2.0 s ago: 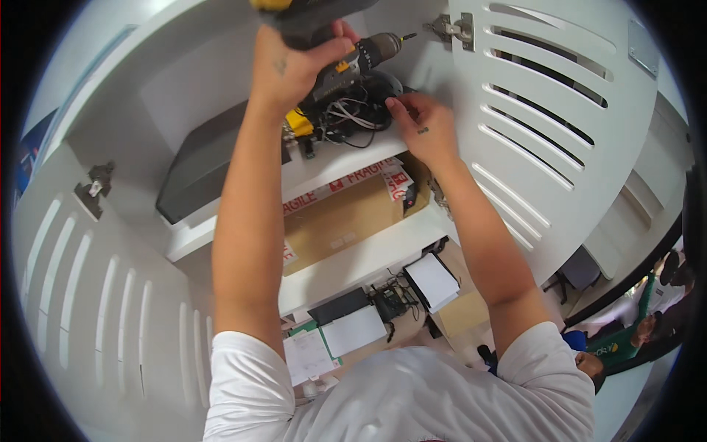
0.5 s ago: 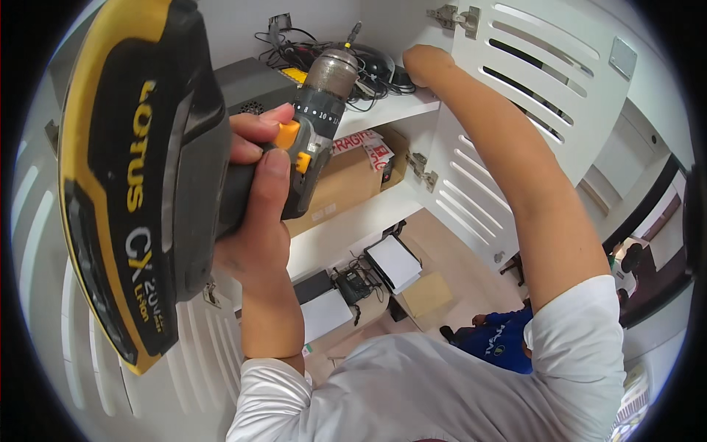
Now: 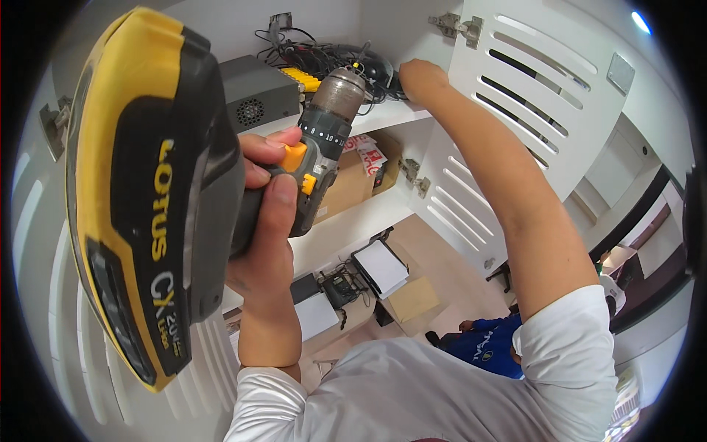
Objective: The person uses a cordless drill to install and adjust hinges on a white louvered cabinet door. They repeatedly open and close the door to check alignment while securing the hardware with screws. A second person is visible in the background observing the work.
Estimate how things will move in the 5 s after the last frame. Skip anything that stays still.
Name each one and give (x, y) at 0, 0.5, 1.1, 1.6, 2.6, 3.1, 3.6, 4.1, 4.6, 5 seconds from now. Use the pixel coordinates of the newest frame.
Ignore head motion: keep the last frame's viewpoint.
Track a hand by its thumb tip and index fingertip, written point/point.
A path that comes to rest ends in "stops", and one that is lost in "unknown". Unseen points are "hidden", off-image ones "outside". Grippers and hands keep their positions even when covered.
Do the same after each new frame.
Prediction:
yellow and black cordless drill: (226, 193) (280, 93) (328, 50) (335, 48) (394, 23) (393, 18) (391, 10) (391, 10) (388, 6) (386, 7)
small metal screw: hidden hidden (422, 59) hidden hidden hidden hidden (431, 34) stops
left hand: (284, 181)/(256, 167) (339, 88)/(326, 76) (354, 57)/(348, 49) (370, 60)/(361, 50) (413, 34)/(404, 37) (410, 28)/(402, 23) (404, 29)/(392, 22) stops
right hand: (412, 83)/(410, 82) (414, 81)/(414, 77) (427, 58)/(423, 51) (628, 173)/(627, 163) (580, 154)/(577, 147) (493, 105)/(493, 99) (436, 43)/(427, 38) (432, 37)/(429, 34) stops

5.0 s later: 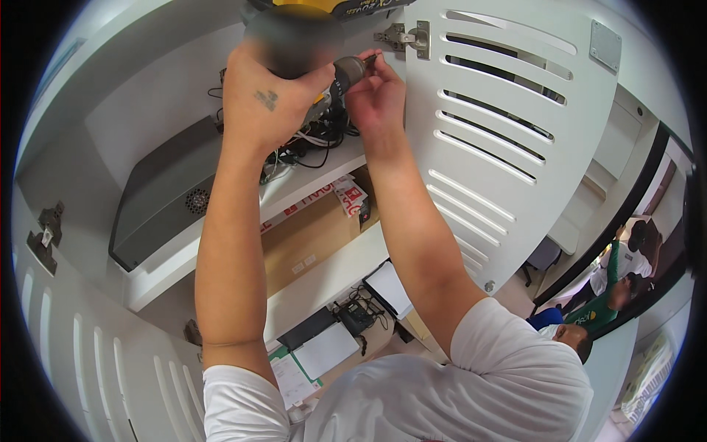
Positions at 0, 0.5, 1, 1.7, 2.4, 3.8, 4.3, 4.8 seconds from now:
yellow and black cordless drill: (304, 46) (359, 30) (373, 29) (377, 31) (375, 29) (266, 82) (179, 172) (197, 158)
left hand: (326, 65)/(319, 57) (358, 57)/(346, 41) (360, 56)/(346, 41) (363, 51)/(356, 32) (360, 45)/(353, 30) (304, 67)/(290, 46) (222, 165)/(204, 143) (233, 162)/(218, 146)
right hand: (382, 57)/(377, 53) (388, 49)/(378, 44) (390, 48)/(380, 42) (335, 132)/(336, 125) (323, 145)/(323, 136) (374, 124)/(370, 118) (380, 124)/(377, 115) (377, 121)/(375, 114)

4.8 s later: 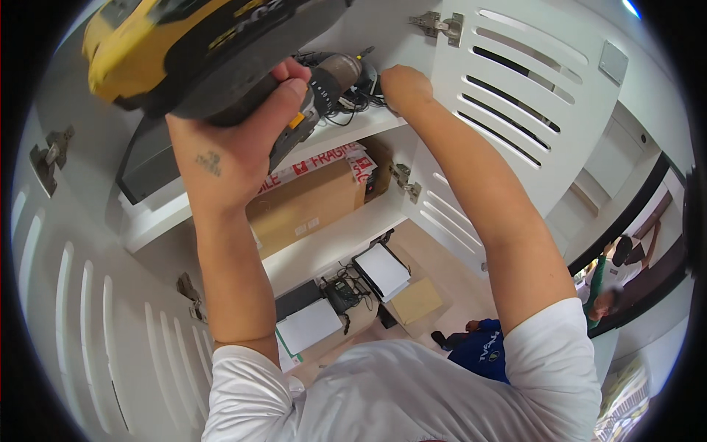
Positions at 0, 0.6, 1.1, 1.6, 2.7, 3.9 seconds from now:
yellow and black cordless drill: (254, 77) (282, 72) (305, 49) (323, 33) (409, 8) (457, 14)
small metal screw: hidden (382, 87) (406, 60) (406, 60) (426, 31) hidden
left hand: (289, 88)/(280, 70) (314, 79)/(305, 71) (337, 61)/(327, 54) (346, 56)/(338, 49) (398, 35)/(386, 16) (424, 23)/(414, 9)
right hand: (396, 98)/(394, 91) (389, 81)/(388, 75) (419, 62)/(408, 57) (415, 59)/(405, 54) (426, 37)/(415, 27) (421, 41)/(411, 30)

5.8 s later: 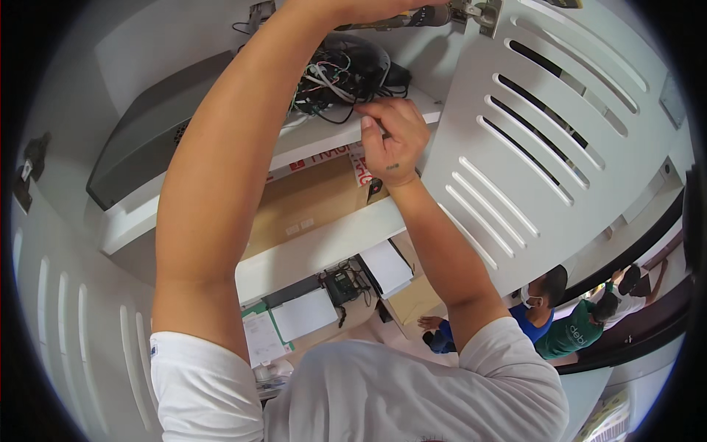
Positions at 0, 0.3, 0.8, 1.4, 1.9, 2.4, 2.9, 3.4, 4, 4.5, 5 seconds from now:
yellow and black cordless drill: (414, 15) (412, 19) (227, 149) (245, 262) (270, 263) (281, 278) (304, 276) (319, 274) (345, 245) (358, 221) (373, 221)
small metal screw: hidden hidden hidden hidden hidden hidden (408, 221) (393, 200) hidden hidden hidden
left hand: outside outside (245, 78)/(237, 53) (273, 282)/(261, 259) (280, 268)/(278, 252) (270, 286)/(269, 266) (320, 280)/(309, 265) (318, 254)/(317, 248) (360, 234)/(354, 221) (371, 206)/(363, 194) (375, 206)/(367, 194)
right hand: (367, 119)/(363, 110) (367, 120)/(363, 111) (427, 89)/(423, 84) (429, 95)/(438, 90) unknown

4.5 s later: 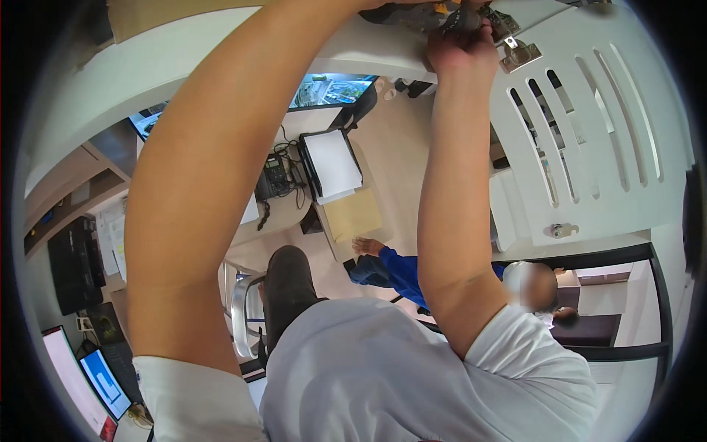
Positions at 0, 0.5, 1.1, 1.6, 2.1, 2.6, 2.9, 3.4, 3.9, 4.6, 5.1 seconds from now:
yellow and black cordless drill: (425, 15) (455, 27) (441, 19) outside outside outside outside outside outside outside outside
small metal screw: hidden hidden hidden hidden hidden hidden hidden (452, 67) (469, 52) (463, 28) hidden
left hand: outside outside (500, 8)/outside outside outside outside outside outside outside outside outside
right hand: (482, 24)/(476, 5) (483, 23)/outside (481, 46)/(471, 33) (463, 93)/(469, 71) (458, 93)/(450, 67) (450, 66)/(448, 53) (433, 58)/(432, 50) (460, 66)/(450, 53) (475, 60)/(468, 47) (471, 34)/(465, 25) (481, 30)/(474, 17)

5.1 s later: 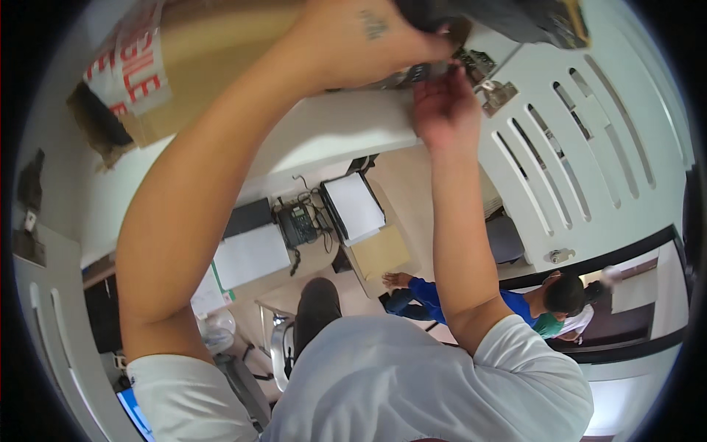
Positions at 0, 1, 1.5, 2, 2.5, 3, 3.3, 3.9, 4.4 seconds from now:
yellow and black cordless drill: (453, 28) (399, 86) (400, 86) (402, 89) (403, 92) (403, 95) (411, 95) (404, 101) (405, 99)
left hand: (444, 45)/(426, 19) (454, 55)/(428, 40) (445, 58)/(422, 43) (453, 62)/(429, 43) (451, 61)/(427, 48) (456, 65)/(430, 51) (458, 66)/(432, 54) (451, 58)/(439, 53) (448, 60)/(434, 59)
right hand: (462, 72)/(452, 62) (470, 65)/(466, 53) (469, 70)/(462, 52) (469, 68)/(459, 45) (435, 137)/(446, 108) (394, 145)/(417, 119) (395, 147)/(418, 119) (401, 118)/(453, 80) (405, 109)/(452, 73)

